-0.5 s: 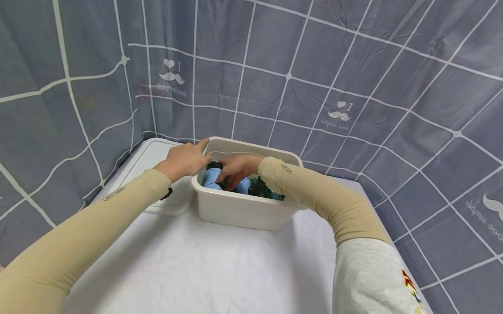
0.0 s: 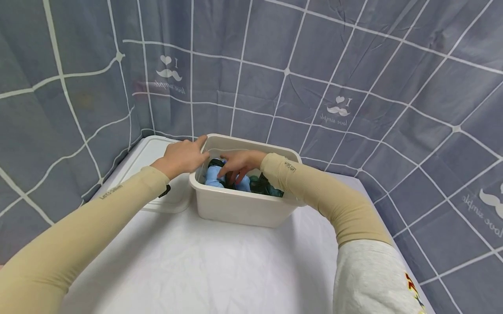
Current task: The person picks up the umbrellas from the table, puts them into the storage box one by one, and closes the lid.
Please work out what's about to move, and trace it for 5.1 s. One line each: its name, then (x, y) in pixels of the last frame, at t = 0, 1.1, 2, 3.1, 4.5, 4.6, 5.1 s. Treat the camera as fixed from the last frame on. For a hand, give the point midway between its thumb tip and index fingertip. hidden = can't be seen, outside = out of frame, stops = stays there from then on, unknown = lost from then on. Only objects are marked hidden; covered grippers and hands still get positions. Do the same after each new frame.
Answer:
left hand: (203, 144) (203, 143) (204, 143) (203, 143) (163, 148) (160, 150) (158, 154)
right hand: (216, 165) (228, 156) (271, 143) (296, 161) stops

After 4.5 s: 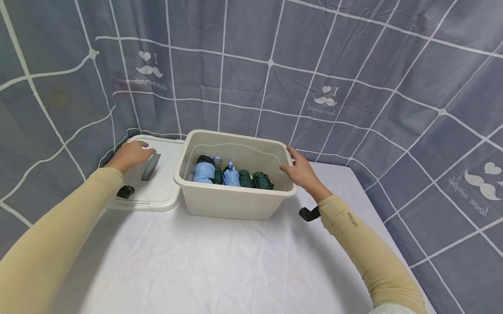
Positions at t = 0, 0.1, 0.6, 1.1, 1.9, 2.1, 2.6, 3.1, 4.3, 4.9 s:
white box lid with gray handle: (146, 172) (146, 172) (146, 172) (146, 172) (148, 171) (148, 170) (144, 167) (140, 155) (158, 119) (192, 120)
left hand: (147, 147) (144, 150) (143, 154) (145, 156) (149, 164) (149, 164) (143, 159) (139, 148) (158, 110) (194, 113)

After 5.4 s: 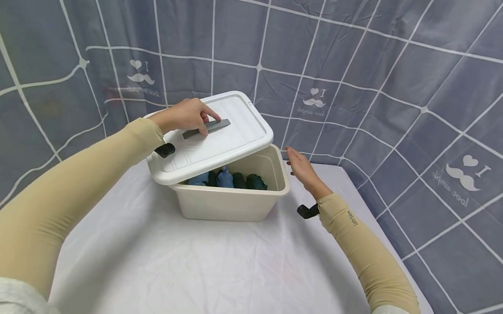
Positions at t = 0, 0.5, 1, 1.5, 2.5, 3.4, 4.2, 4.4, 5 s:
white box lid with gray handle: (207, 133) (222, 146) (230, 157) (232, 162) stops
left hand: (210, 127) (224, 143) (233, 155) (235, 161) (222, 148) (169, 139) (174, 156) stops
right hand: (285, 147) (285, 147) (281, 152) (281, 160) (280, 162) (280, 166) (278, 171) stops

